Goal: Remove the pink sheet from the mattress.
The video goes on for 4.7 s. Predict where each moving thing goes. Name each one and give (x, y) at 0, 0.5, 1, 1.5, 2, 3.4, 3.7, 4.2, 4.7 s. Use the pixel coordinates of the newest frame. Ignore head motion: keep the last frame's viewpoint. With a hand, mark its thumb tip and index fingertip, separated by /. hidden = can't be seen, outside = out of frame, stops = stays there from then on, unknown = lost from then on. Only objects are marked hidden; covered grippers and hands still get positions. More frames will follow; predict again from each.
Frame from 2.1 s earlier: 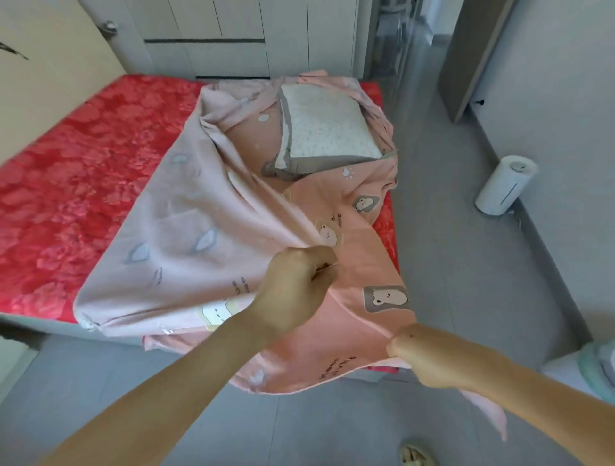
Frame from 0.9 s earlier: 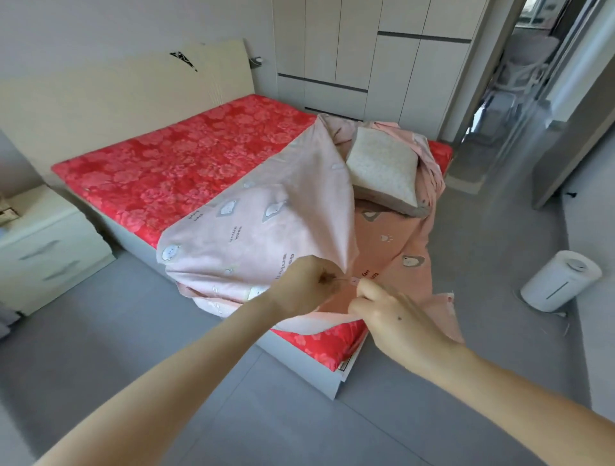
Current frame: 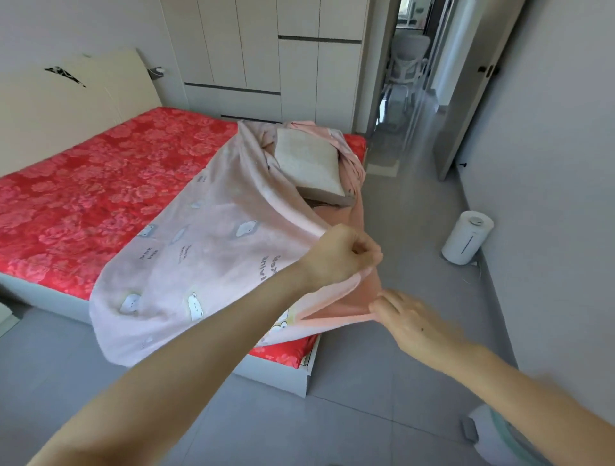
pink bear-print sheet: (255, 226) (253, 226) (253, 222) (243, 196) (246, 210) (287, 265) (311, 268) (346, 274) (336, 281)
left hand: (376, 253)/(367, 270) (340, 275)/(336, 282) (311, 265)/(314, 263) (301, 223)/(298, 239) (390, 236)/(388, 238) (331, 383)/(347, 408) (367, 398)/(368, 406) (417, 410)/(419, 407) (408, 459)/(417, 462)
right hand: (395, 325)/(382, 321) (348, 277)/(349, 289) (319, 265)/(324, 265) (333, 294)/(319, 300) (379, 249)/(391, 258) (383, 400)/(408, 401) (406, 403)/(428, 399) (422, 417)/(445, 412) (403, 376)/(411, 377)

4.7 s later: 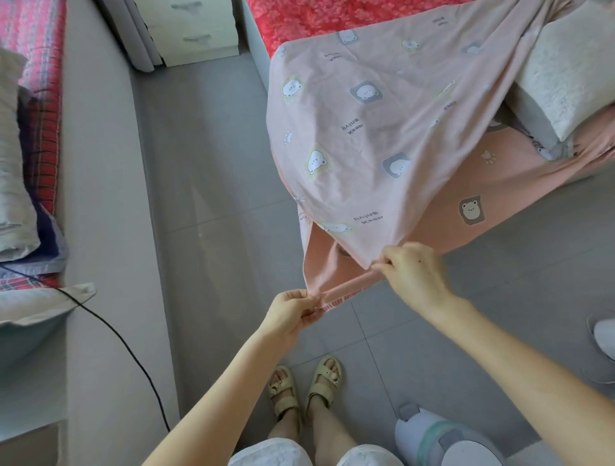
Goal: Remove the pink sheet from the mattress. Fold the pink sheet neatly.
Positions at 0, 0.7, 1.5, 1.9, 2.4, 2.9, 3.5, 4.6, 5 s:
pink bear-print sheet: (413, 125) (409, 142) (359, 179) (363, 192) (380, 174) (404, 130) (404, 130) (404, 130) outside
left hand: (319, 300)/(320, 304) (309, 339)/(302, 336) (296, 357)/(300, 348) (300, 321)/(295, 327) (286, 320)/(284, 329) (389, 203)/(390, 208) (580, 83)/(578, 85) outside outside
right hand: (379, 261)/(384, 269) (350, 383)/(360, 395) (302, 365)/(296, 363) (296, 339)/(301, 344) (349, 297)/(353, 302) (477, 226)/(475, 227) outside outside outside

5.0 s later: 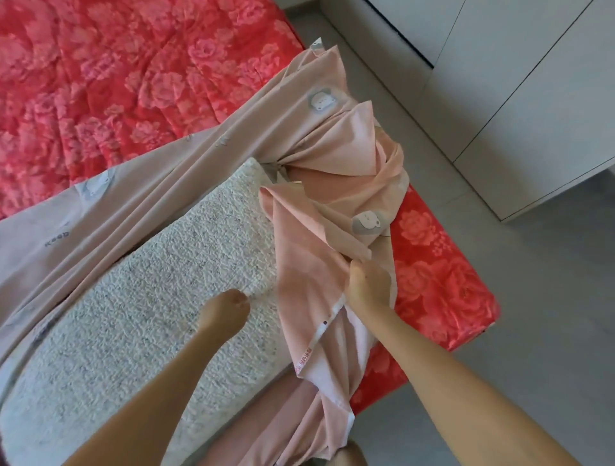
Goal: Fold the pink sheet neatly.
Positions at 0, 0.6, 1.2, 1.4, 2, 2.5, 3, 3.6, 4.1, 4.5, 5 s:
pink bear-print sheet: (307, 221) (349, 206) (379, 242) (380, 246) (93, 342) stops
white quilted pillow with grey frill: (154, 322) (154, 322) (154, 322) (154, 322) (154, 322) (154, 322) (207, 321) (231, 331) (96, 279) outside (20, 224)
left hand: (244, 298)/(245, 296) (250, 286)/(247, 282) (371, 297)/(375, 290) (379, 294)/(381, 288) (268, 279)/(254, 263) (99, 335)/(46, 392) (52, 397)/(54, 412) (40, 434)/outside outside outside (65, 380)/(58, 387)
right hand: (365, 283)/(359, 282) (449, 322)/(460, 311) (456, 325)/(468, 333) (495, 349)/(492, 356) (353, 283)/(366, 270) (272, 254)/(300, 218) (255, 248)/(268, 235) (152, 189)/(156, 160) outside/(7, 71) outside (252, 253)/(273, 249)

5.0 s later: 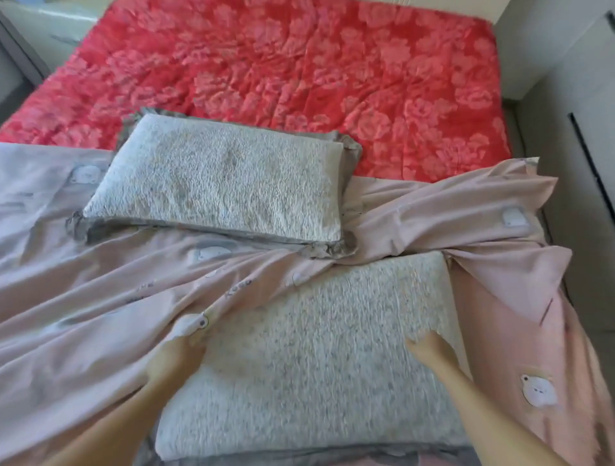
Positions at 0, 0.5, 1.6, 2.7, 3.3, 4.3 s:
pink bear-print sheet: (183, 283) (183, 283) (183, 283) (183, 283) (183, 283) (512, 321)
white quilted pillow with grey frill: (317, 365) (329, 353) (275, 204) (297, 179) stops
left hand: (206, 343)/(193, 341) (221, 359)/(195, 377) outside outside outside (546, 326)/(557, 330)
right hand: (405, 337)/(422, 343) (410, 348)/(443, 348) (513, 154)/(538, 156) outside outside (561, 315)/(551, 321)

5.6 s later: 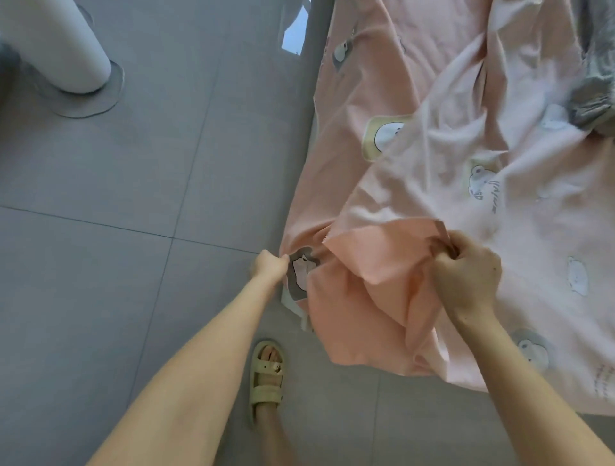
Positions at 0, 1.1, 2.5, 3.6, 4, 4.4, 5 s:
pink bear-print sheet: (452, 183) (438, 160) (470, 138) (525, 134) (551, 158) (455, 174) (468, 168)
left hand: (288, 256)/(273, 257) (243, 228)/(237, 231) (185, 215)/(30, 340) unknown
right hand: (441, 245)/(435, 260) (284, 391)/(298, 288) outside unknown

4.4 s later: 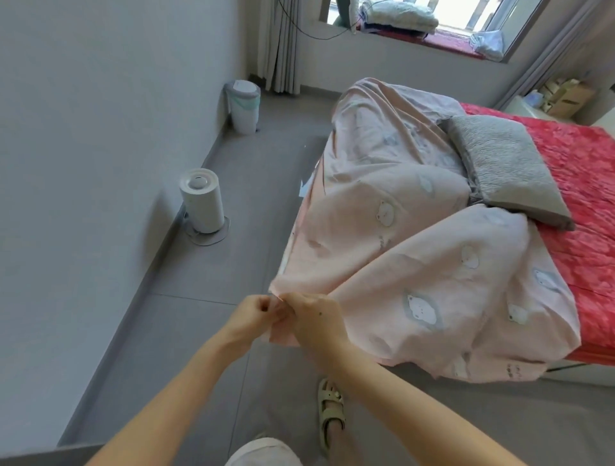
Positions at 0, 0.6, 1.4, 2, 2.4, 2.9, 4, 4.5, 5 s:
pink bear-print sheet: (408, 235) (420, 233) (522, 162) (553, 165) (554, 154) (564, 185) outside (606, 195) outside
left hand: (286, 304)/(284, 319) (302, 287)/(308, 293) (460, 126)/(448, 130) (481, 78)/(479, 73) (425, 69)/(442, 48) (426, 204)/(415, 172) outside outside/(489, 15) (430, 96)/(409, 102)
right hand: (290, 323)/(286, 319) (309, 314)/(299, 301) (528, 195)/(524, 203) (487, 185)/(487, 192) (504, 178)/(504, 176) (521, 170)/(503, 168) (561, 179)/(554, 181) outside outside

